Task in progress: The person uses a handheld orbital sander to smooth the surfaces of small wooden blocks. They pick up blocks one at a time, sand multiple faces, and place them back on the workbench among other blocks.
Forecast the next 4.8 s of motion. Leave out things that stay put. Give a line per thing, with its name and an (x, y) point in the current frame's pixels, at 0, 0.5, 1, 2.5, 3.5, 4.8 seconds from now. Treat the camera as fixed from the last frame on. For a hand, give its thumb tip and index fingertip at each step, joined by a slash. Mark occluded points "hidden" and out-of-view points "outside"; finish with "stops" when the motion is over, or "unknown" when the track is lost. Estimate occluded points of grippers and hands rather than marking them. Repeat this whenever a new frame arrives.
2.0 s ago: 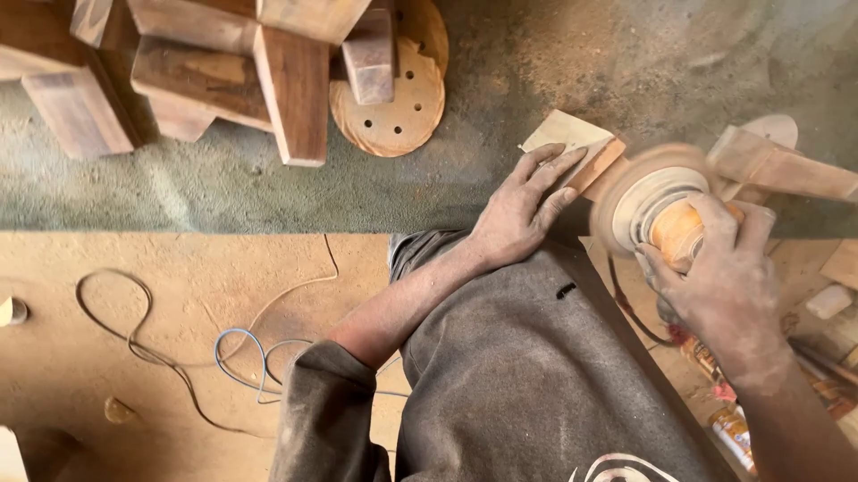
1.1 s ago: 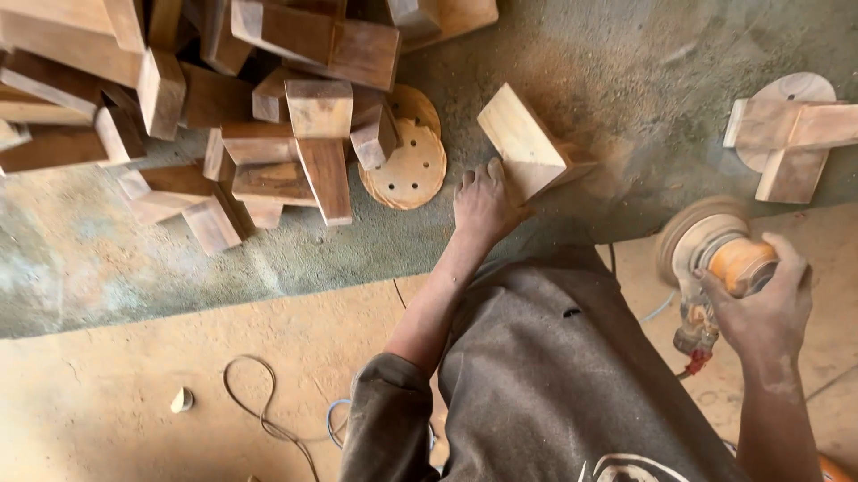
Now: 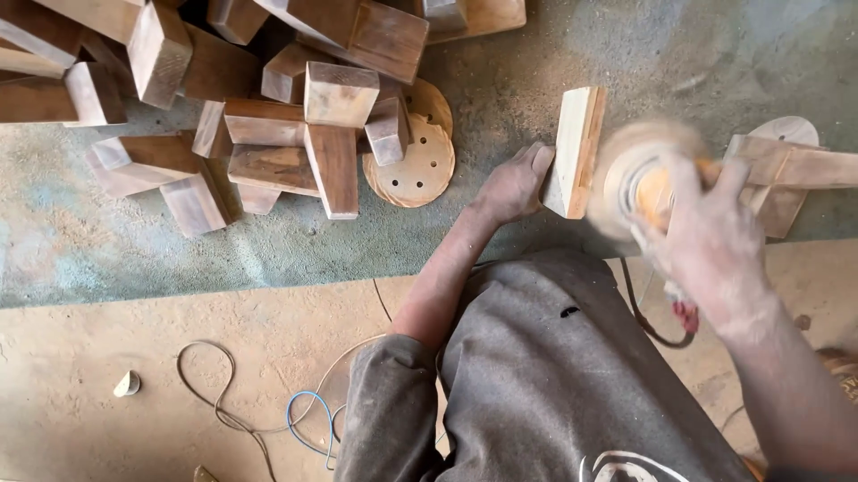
orange orbital sander: (653, 190) (648, 224) (656, 184) (707, 220) (663, 202) (733, 222)
wooden block with tapered leg and L-shaped base: (578, 157) (587, 156) (582, 149) (579, 165) (581, 164) (553, 189)
left hand: (542, 189)/(551, 159) (551, 206)/(557, 156) (545, 204)/(554, 157) (543, 201)/(549, 150) (543, 207)/(555, 153) (540, 198)/(530, 170)
right hand: (633, 226)/(674, 157) (630, 255)/(669, 194) (643, 221)/(676, 166) (701, 259)/(718, 197) (667, 244)/(676, 179) (712, 258)/(770, 206)

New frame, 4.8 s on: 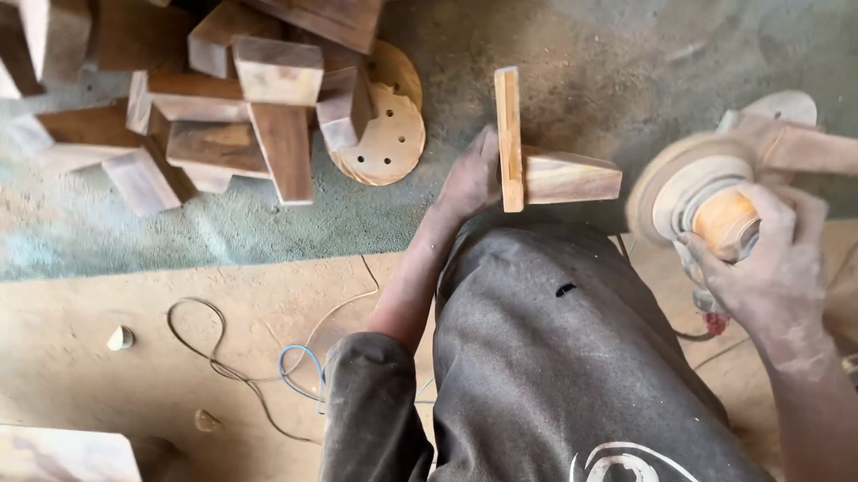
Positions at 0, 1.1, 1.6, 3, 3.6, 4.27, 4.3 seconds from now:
orange orbital sander: (708, 208) (705, 191) (723, 173) (570, 115) (622, 158) (581, 92) (576, 89)
wooden block with tapered leg and L-shaped base: (531, 161) (574, 141) (526, 132) (505, 108) (528, 117) (503, 105) (503, 104)
left hand: (517, 170)/(507, 140) (526, 178)/(529, 127) (470, 141)/(505, 88) (537, 115)/(469, 86) (535, 126)/(490, 79) (538, 120)/(494, 82) (539, 119)/(495, 82)
right hand: (683, 244)/(748, 193) (681, 221)/(759, 171) (691, 202)/(765, 171) (563, 144)/(564, 96) (615, 183)/(625, 131) (564, 130)/(598, 50) (561, 126)/(596, 45)

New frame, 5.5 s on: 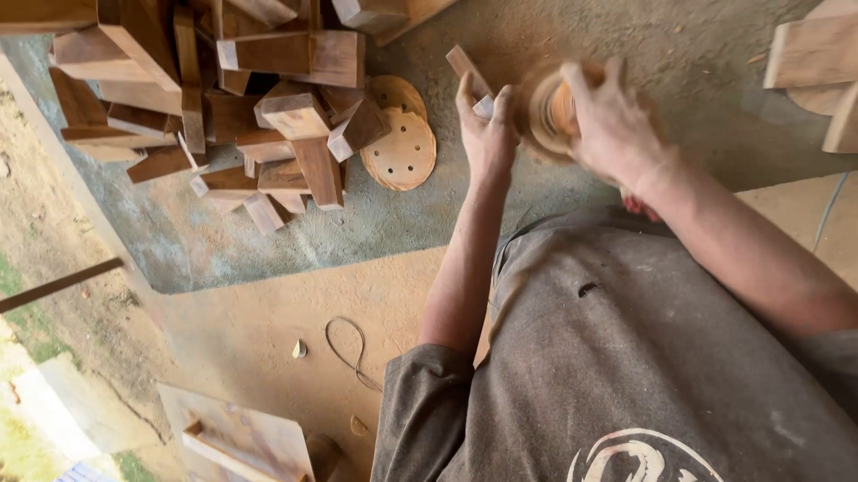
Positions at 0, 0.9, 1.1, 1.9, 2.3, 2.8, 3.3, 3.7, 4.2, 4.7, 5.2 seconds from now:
orange orbital sander: (570, 110) (685, 89) (619, 100) (784, 78) (720, 114) (588, 112) (578, 85) (591, 106) (697, 88) (707, 125) (562, 105)
wooden block with tapered leg and L-shaped base: (483, 88) (514, 90) (515, 108) (556, 129) (571, 130) (560, 141) (582, 145) (567, 147) (578, 123) (572, 121) (568, 150)
left hand: (508, 85)/(464, 68) (525, 159)/(475, 129) (523, 159)/(468, 129) (517, 177)/(500, 191) (578, 162)/(520, 115) (584, 130)/(548, 91) (586, 129)/(546, 91) (586, 127)/(548, 89) (581, 124)/(540, 89) (580, 119)/(538, 92) (579, 124)/(548, 85)
right hand: (564, 142)/(572, 68) (671, 129)/(729, 52) (607, 138)/(631, 61) (753, 107)/(825, 55) (697, 151)/(761, 66) (596, 145)/(583, 77) (589, 127)/(567, 45) (605, 145)/(586, 77) (683, 130)/(712, 41) (690, 163)/(734, 79) (575, 136)/(546, 78)

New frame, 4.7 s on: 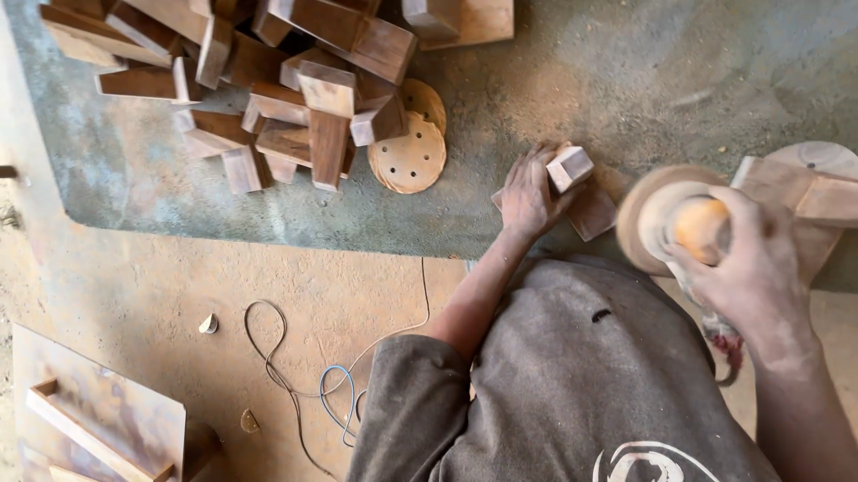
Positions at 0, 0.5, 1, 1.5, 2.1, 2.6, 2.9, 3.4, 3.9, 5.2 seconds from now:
orange orbital sander: (688, 225) (582, 169) (696, 197) (735, 262) (713, 235) (742, 208) (660, 174) (572, 165) (608, 163) (634, 165)
wooden block with tapered leg and L-shaped base: (574, 185) (561, 208) (578, 182) (563, 142) (569, 116) (596, 153) (586, 112) (618, 88) (634, 97) (638, 111)
left hand: (580, 185)/(553, 150) (576, 188)/(561, 146) (581, 194)/(549, 145) (529, 193)/(517, 170) (565, 157)/(553, 128) (537, 191)/(536, 167) (549, 178)/(541, 144) (571, 182)/(575, 153) (572, 188)/(584, 153) (583, 192)/(606, 155)
right hand: (666, 251)/(718, 196) (585, 199)/(576, 142) (675, 226)/(718, 165) (712, 284)/(779, 258) (691, 255)/(758, 223) (721, 240)/(790, 194) (645, 215)/(696, 140) (579, 203)/(575, 125) (603, 208)/(627, 130) (627, 208)/(656, 146)

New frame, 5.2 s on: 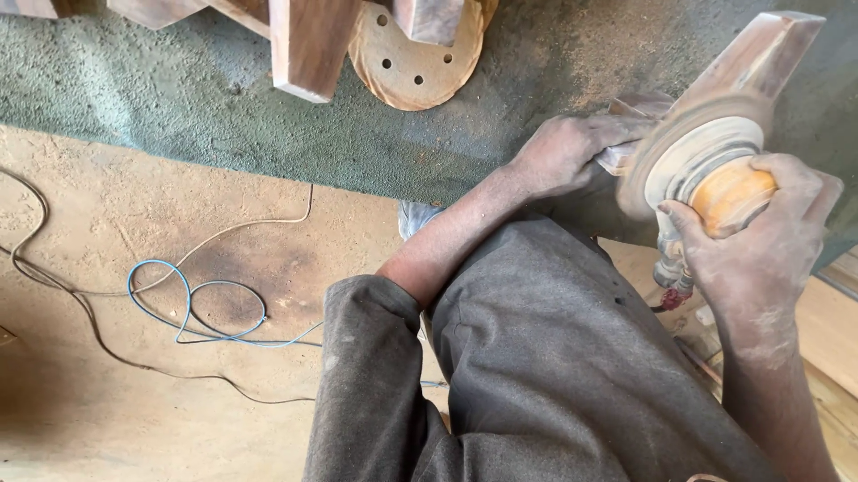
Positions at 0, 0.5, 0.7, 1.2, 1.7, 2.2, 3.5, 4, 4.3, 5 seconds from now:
orange orbital sander: (713, 177) (764, 170) (749, 164) (684, 166) (763, 174) (784, 149) (644, 151) (687, 145) (647, 149) (706, 147)
wooden block with tapered leg and L-shaped base: (704, 94) (679, 119) (679, 105) (719, 82) (683, 122) (676, 123) (592, 48) (606, 67) (602, 47) (577, 120)
left hand: (595, 155)/(644, 128) (603, 157)/(649, 125) (602, 157)/(641, 118) (603, 171)/(618, 139) (599, 167)/(638, 133) (572, 162)/(619, 128) (550, 111)/(574, 90) (552, 114)/(595, 85) (554, 114)/(580, 91) (520, 126)/(549, 107)
right hand: (674, 213)/(762, 175) (716, 200)/(793, 177) (698, 197)/(791, 162) (635, 215)/(735, 142) (716, 203)/(804, 168) (751, 172)/(852, 134) (611, 205)/(687, 136) (648, 184)/(753, 119) (607, 193)/(706, 126) (675, 154)/(676, 155)

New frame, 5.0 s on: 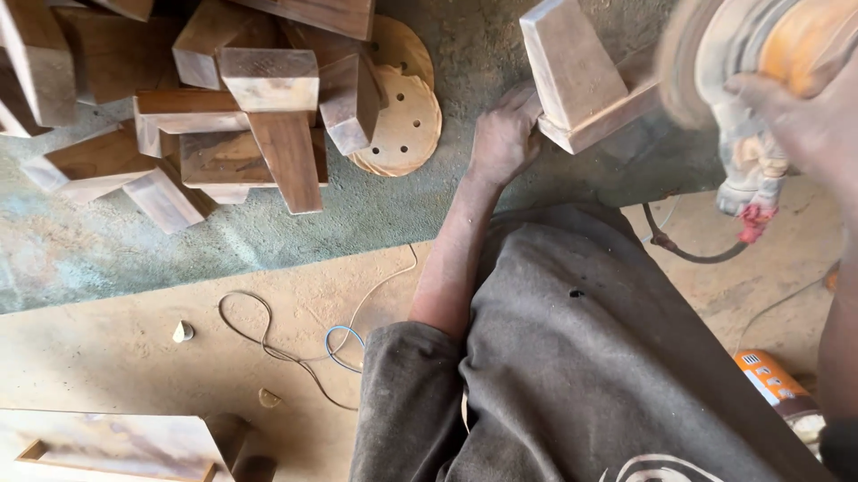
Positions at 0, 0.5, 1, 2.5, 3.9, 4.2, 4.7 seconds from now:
orange orbital sander: (771, 47) (581, 145) (828, 58) (650, 87) (731, 52) (770, 101) (731, 81)
wooden block with tapered leg and L-shaped base: (587, 96) (549, 60) (545, 86) (566, 0) (601, 26) (570, 27) (529, 71)
left hand: (533, 128)/(551, 100) (531, 121)/(536, 95) (525, 121)/(525, 103) (560, 73)/(571, 41) (607, 88)/(612, 26) (524, 92)/(514, 67) (582, 162)/(568, 141)
right hand: (725, 76)/(741, 70) (576, 192)/(619, 127) (794, 99)/outside (627, 141)/(699, 36) (700, 91)/(761, 26) (735, 121)/(833, 73) (707, 117)/(781, 48)

